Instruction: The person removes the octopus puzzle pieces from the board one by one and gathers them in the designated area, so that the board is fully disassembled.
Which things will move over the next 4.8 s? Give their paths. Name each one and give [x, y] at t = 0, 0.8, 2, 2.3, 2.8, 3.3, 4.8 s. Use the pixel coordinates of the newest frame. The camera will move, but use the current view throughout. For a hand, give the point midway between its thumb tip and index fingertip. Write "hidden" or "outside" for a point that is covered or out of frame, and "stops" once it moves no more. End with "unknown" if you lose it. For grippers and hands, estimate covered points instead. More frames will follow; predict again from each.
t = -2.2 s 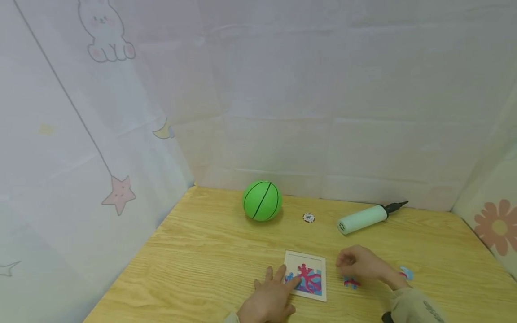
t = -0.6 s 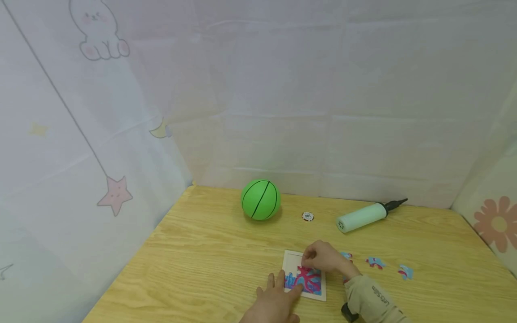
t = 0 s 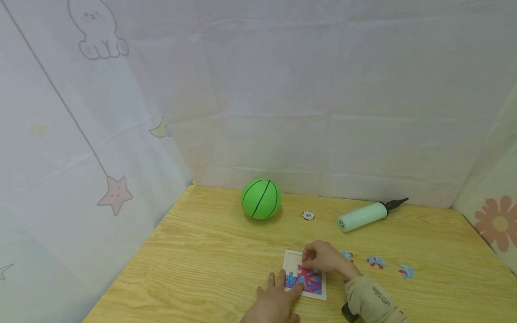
red-pink octopus puzzle piece: [305, 273] [307, 269] [369, 280] [380, 287] stops
right hand: [297, 265] [297, 261] [359, 267] [368, 276] [373, 278] [363, 269] [304, 270]

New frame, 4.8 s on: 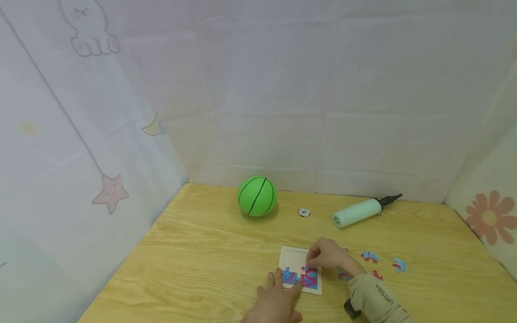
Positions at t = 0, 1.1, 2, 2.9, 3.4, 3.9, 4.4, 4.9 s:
blue puzzle piece with red stripe: [311, 272] [311, 272] [331, 266] [389, 279] [407, 289] stops
right hand: [300, 265] [301, 266] [321, 258] [378, 271] [396, 282] [397, 285] [388, 264] [342, 246]

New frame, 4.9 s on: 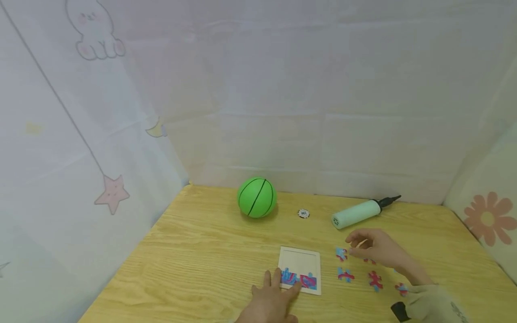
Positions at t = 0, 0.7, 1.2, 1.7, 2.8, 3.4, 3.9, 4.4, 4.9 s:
blue-purple corner puzzle piece: [287, 276] [287, 276] [287, 276] [286, 278] [295, 261] [322, 267] [339, 281] [350, 300] [350, 301]
right hand: [340, 246] [295, 257] [280, 265] [279, 269] [288, 253] [317, 261] [334, 274] [343, 293] [341, 293]

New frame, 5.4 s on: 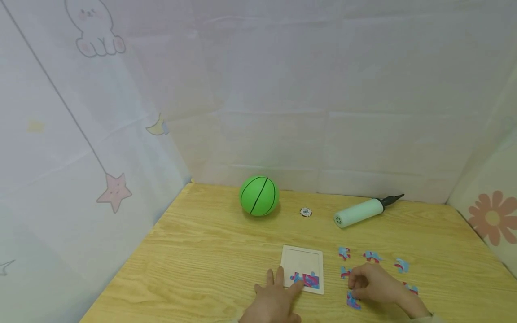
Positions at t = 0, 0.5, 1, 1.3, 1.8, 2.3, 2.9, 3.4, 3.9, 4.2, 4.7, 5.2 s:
purple-blue edge puzzle piece: [298, 277] [298, 277] [298, 277] [298, 277] [298, 277] [299, 280] [299, 280] [299, 280] [302, 276] [308, 274] [328, 277] [362, 291]
right hand: [344, 292] [338, 286] [318, 275] [308, 272] [297, 270] [290, 271] [289, 274] [289, 274] [290, 271] [295, 266] [316, 269] [348, 280]

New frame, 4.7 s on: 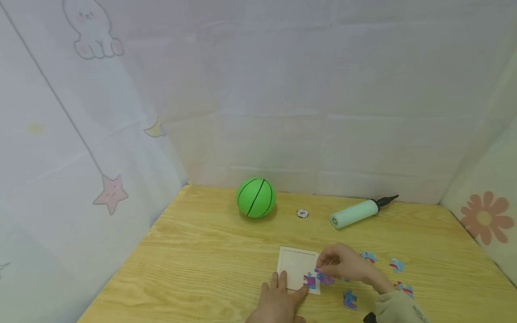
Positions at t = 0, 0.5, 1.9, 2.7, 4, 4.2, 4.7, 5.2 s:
purple-blue edge puzzle piece: [324, 277] [357, 291] [379, 307] stops
right hand: [312, 269] [344, 280] [369, 299] [355, 283] [303, 273] [302, 274] [303, 274] [307, 267]

